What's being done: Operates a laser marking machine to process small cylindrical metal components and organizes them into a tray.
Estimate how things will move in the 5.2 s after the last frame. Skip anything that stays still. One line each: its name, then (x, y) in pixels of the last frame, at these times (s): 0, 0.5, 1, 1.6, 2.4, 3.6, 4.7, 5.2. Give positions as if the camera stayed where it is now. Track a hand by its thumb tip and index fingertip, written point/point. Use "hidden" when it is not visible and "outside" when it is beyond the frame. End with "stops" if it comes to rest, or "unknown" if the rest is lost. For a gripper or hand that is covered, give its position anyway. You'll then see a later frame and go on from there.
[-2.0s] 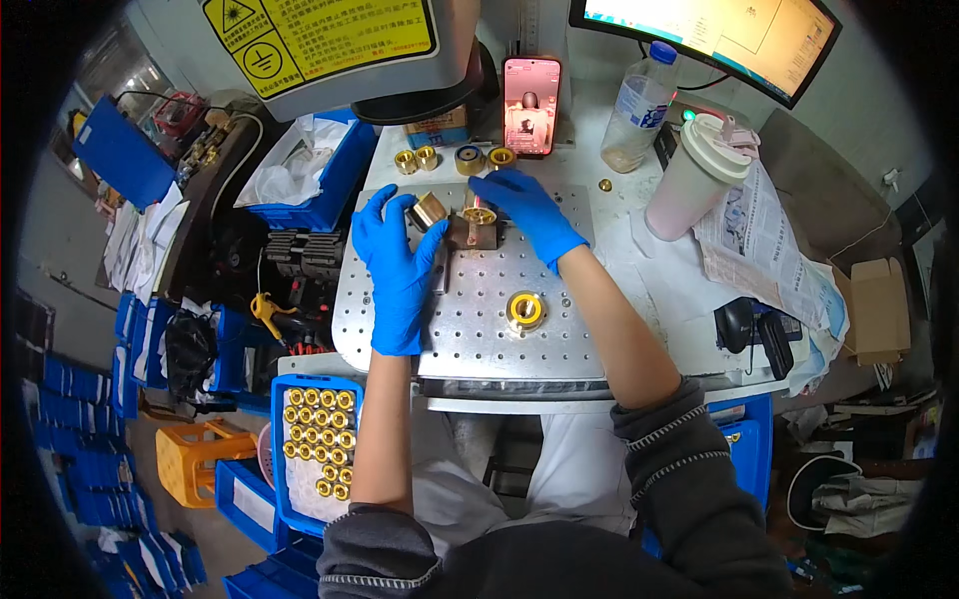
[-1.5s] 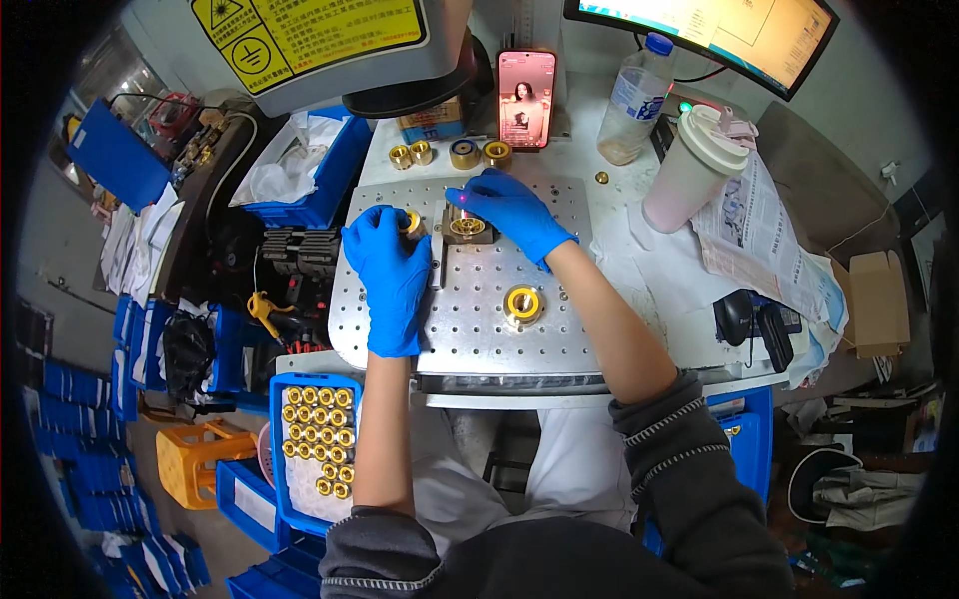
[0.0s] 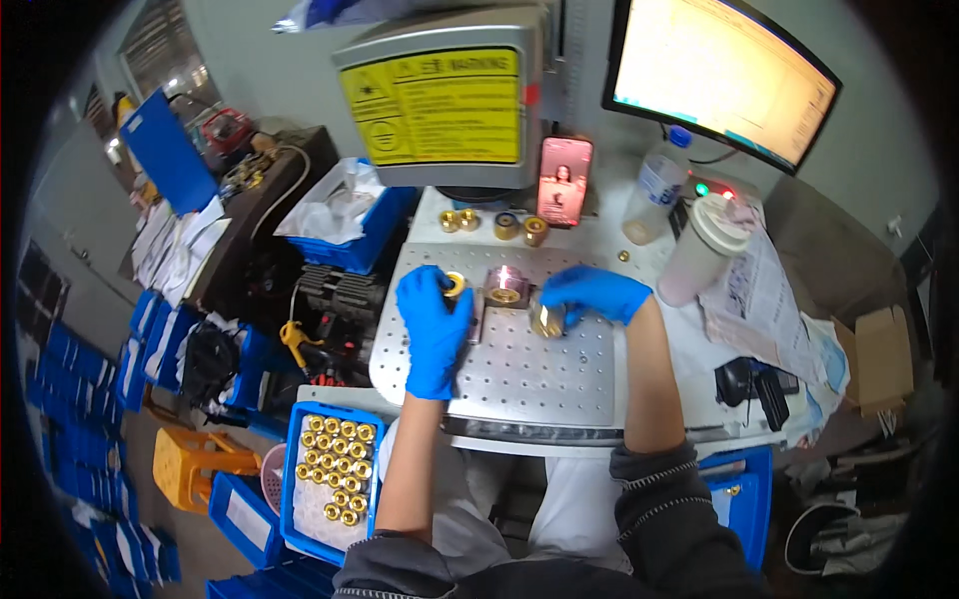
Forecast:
brass cylindrical fitting: (506, 285) (506, 285) (506, 285) (506, 285) (506, 285) (450, 309) (435, 290) (424, 298)
brass cylindrical fitting: (547, 317) (552, 259) (549, 260) (549, 261) (551, 256) (511, 281) stops
left hand: (466, 292)/(446, 285) (466, 295)/(449, 286) (465, 294)/(447, 284) (465, 293)/(449, 281) (468, 289)/(450, 277) (459, 328)/(446, 307) (433, 302)/(424, 280) (420, 299)/(412, 279)
right hand: (542, 295)/(540, 305) (553, 238)/(546, 237) (555, 234)/(544, 240) (555, 235)/(544, 240) (557, 230)/(544, 232) (501, 256)/(503, 262) (649, 527)/(655, 515) (678, 562)/(688, 544)

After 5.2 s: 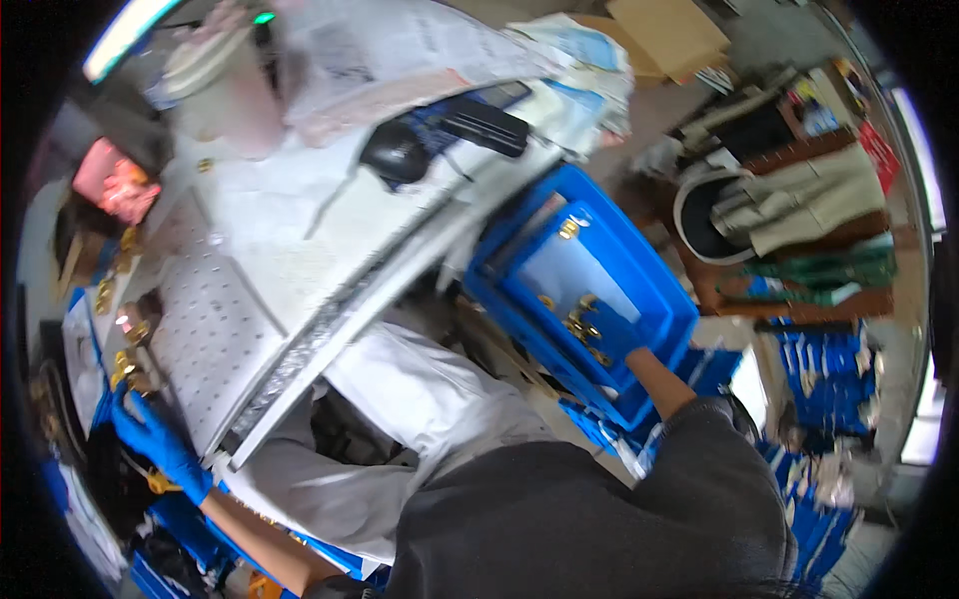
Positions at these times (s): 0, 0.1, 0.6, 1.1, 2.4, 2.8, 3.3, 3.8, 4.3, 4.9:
brass cylindrical fitting: (135, 323) (135, 323) (135, 323) (135, 323) (135, 323) (135, 323) (135, 323) (135, 323) (138, 325) (147, 407)
brass cylindrical fitting: hidden hidden hidden (227, 323) (217, 316) (217, 316) (217, 316) (217, 316) (178, 315) (140, 296)
bunch of four brass fittings: hidden hidden hidden hidden (622, 336) (511, 250) (264, 312) (235, 324) stops
left hand: (133, 391)/(122, 381) (140, 391)/(129, 383) (148, 380)/(131, 378) (150, 377)/(132, 376) (149, 384)/(130, 377) (147, 382)/(129, 379) (149, 383)/(131, 381) (150, 376)/(127, 377) (150, 323)/(127, 310) (164, 413)/(141, 410)
right hand: (588, 337)/(581, 315) (587, 336)/(583, 315) (588, 300)/(583, 277) (207, 309)/(202, 294) (624, 327)/(618, 325) (537, 285)/(522, 244) (270, 325)/(252, 310) (236, 334)/(215, 314) (156, 317)/(167, 304) (125, 274)/(138, 281)

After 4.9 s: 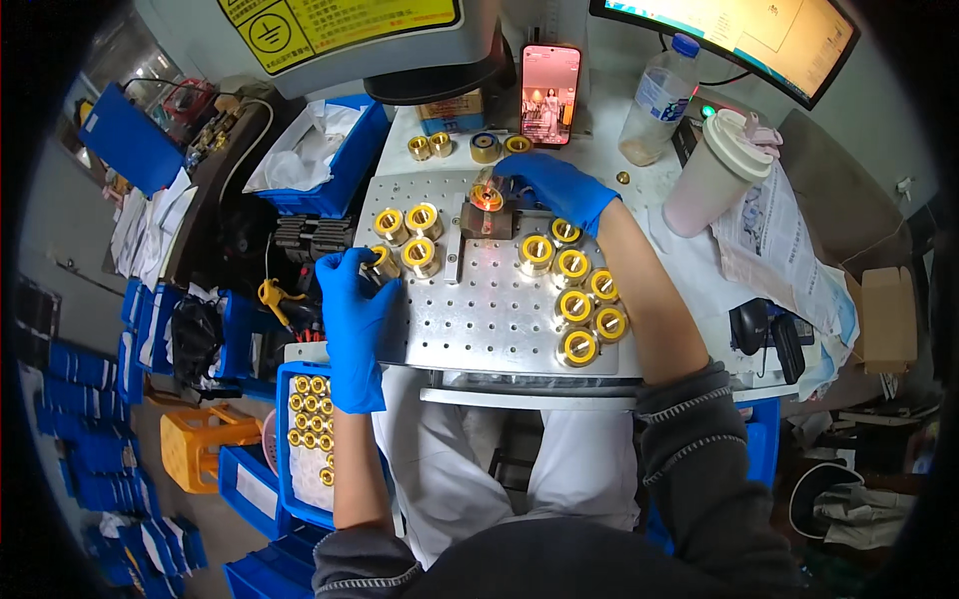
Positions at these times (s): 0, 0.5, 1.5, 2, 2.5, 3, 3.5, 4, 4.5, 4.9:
brass cylindrical fitting: (423, 220) (426, 218) (378, 257) (280, 452) hidden hidden hidden hidden hidden hidden
brass cylindrical fitting: (421, 256) (424, 250) (372, 287) (298, 467) hidden hidden hidden hidden hidden hidden
brass cylindrical fitting: (487, 192) (487, 205) (483, 212) stops
brass cylindrical fitting: (565, 232) (565, 232) (565, 232) (565, 232) (565, 232) (563, 233) (572, 193) (540, 184) stops
left hand: (387, 282)/(370, 257) (405, 251)/(413, 216) (356, 280)/(364, 255) (292, 463)/(291, 453) (314, 471)/(317, 469) (304, 399)/(303, 374) (426, 225)/(423, 200) (413, 235)/(412, 212) stops
right hand: (496, 162)/(492, 178) (467, 183)/(479, 199) (524, 152)/(517, 178) (571, 156)/(557, 140) (553, 154)/(539, 158) (544, 224)/(565, 210) (552, 175)/(571, 185) (538, 155)/(529, 170) stops

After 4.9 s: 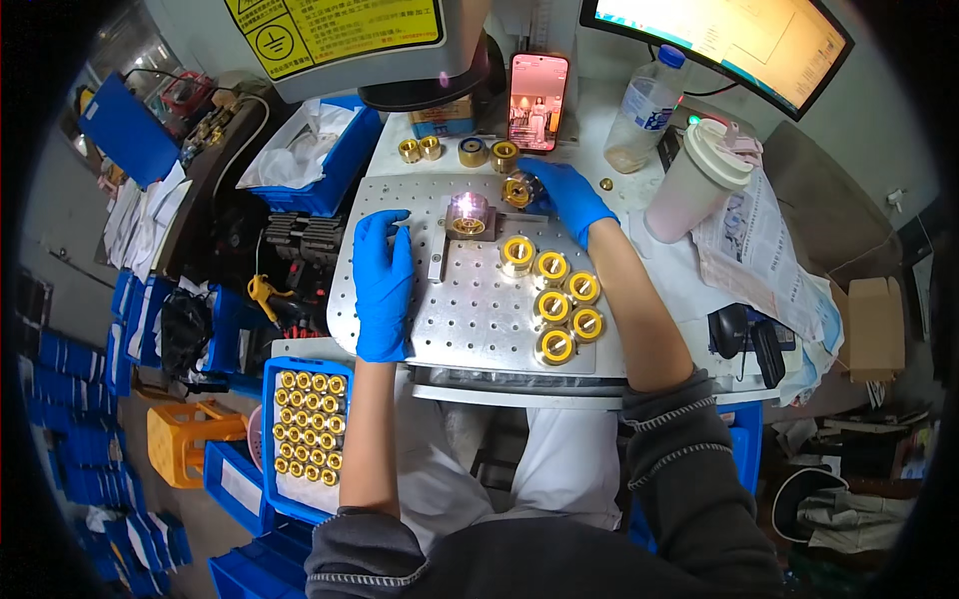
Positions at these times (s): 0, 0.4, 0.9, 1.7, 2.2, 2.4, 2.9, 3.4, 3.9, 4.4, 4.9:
brass cylindrical fitting: (468, 216) (468, 216) (452, 197) (393, 226) (390, 227) (389, 227) (390, 226) (392, 226) (393, 226) (379, 225) (380, 227)
brass cylindrical fitting: (520, 190) (516, 178) (496, 180) (468, 212) stops
brass cylindrical fitting: (517, 256) (517, 256) (517, 256) (517, 256) (517, 258) (517, 257) (524, 243) (534, 238) (519, 175) stops
left hand: (404, 236)/(405, 216) (414, 231)/(409, 209) (462, 215)/(439, 188) (408, 241)/(389, 221) (408, 228)/(372, 215) (406, 227)/(372, 216) (405, 228)/(373, 218) (407, 229)/(376, 218) (410, 238)/(379, 211) (394, 236)/(369, 209) (399, 235)/(368, 208)
right hand: (525, 159)/(513, 170) (521, 148)/(508, 153) (508, 156)/(497, 162) (477, 192)/(468, 190) (518, 241)/(524, 239) (515, 248)/(516, 242) (515, 215)/(531, 231) (521, 227)/(543, 231) (522, 177)/(515, 162) (532, 151)/(513, 149) (515, 188)/(507, 160)

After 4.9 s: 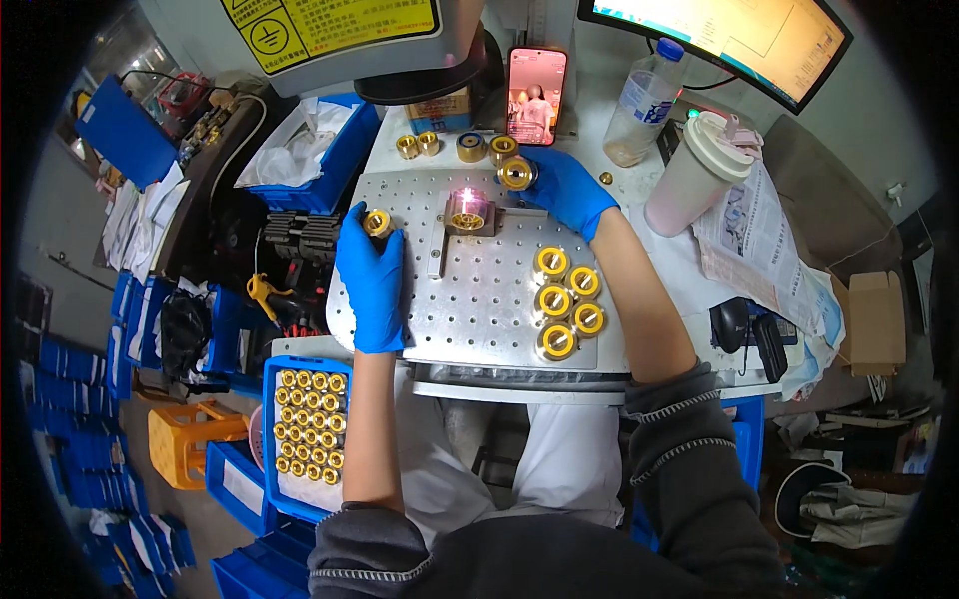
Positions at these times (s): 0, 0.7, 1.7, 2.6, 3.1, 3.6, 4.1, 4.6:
brass cylindrical fitting: (468, 211) (468, 211) (406, 199) (404, 211) stops
brass cylindrical fitting: (517, 174) (512, 174) (472, 198) (465, 210) stops
brass cylindrical fitting: (551, 265) (551, 265) (551, 265) (551, 265) (547, 264) (547, 246) (539, 212) (520, 192)
left hand: (396, 233)/(365, 206) (389, 233)/(351, 204) (419, 217)/(400, 194) (423, 217)/(398, 198) stops
right hand: (513, 184)/(504, 156) (515, 160)/(502, 154) (482, 172)/(470, 180) (482, 172)/(481, 177) (537, 245)/(550, 255) (538, 219)/(550, 234) (534, 183)/(530, 193) (521, 161)/(507, 169)

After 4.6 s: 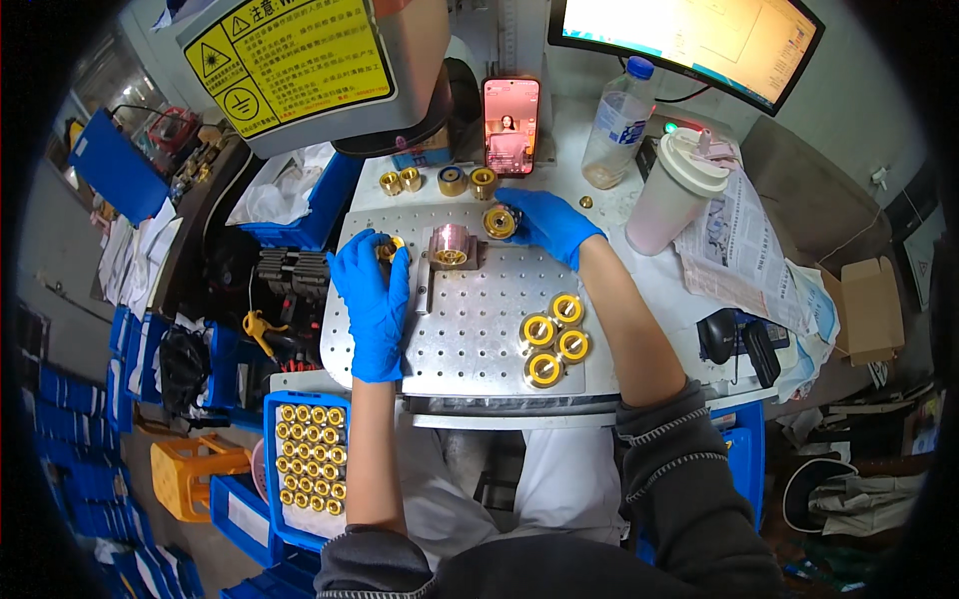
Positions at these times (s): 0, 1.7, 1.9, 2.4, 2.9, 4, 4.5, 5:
brass cylindrical fitting: (450, 246) (450, 246) (450, 246) (445, 237) (393, 280) (409, 278) (405, 280) (399, 281)
brass cylindrical fitting: (502, 222) (500, 217) (500, 218) (486, 206) (454, 232) (450, 248) stops
left hand: (405, 256)/(384, 238) (407, 255)/(384, 234) (406, 255)/(384, 233) (452, 254)/(432, 220) (405, 306)/(388, 284) (411, 304)/(399, 272) stops
right hand: (501, 192)/(489, 199) (503, 189)/(490, 196) (502, 188)/(489, 196) (488, 176)/(479, 184) (466, 204)/(456, 209) (493, 194)/(485, 207) (492, 191)/(485, 205) (481, 193)/(472, 202)

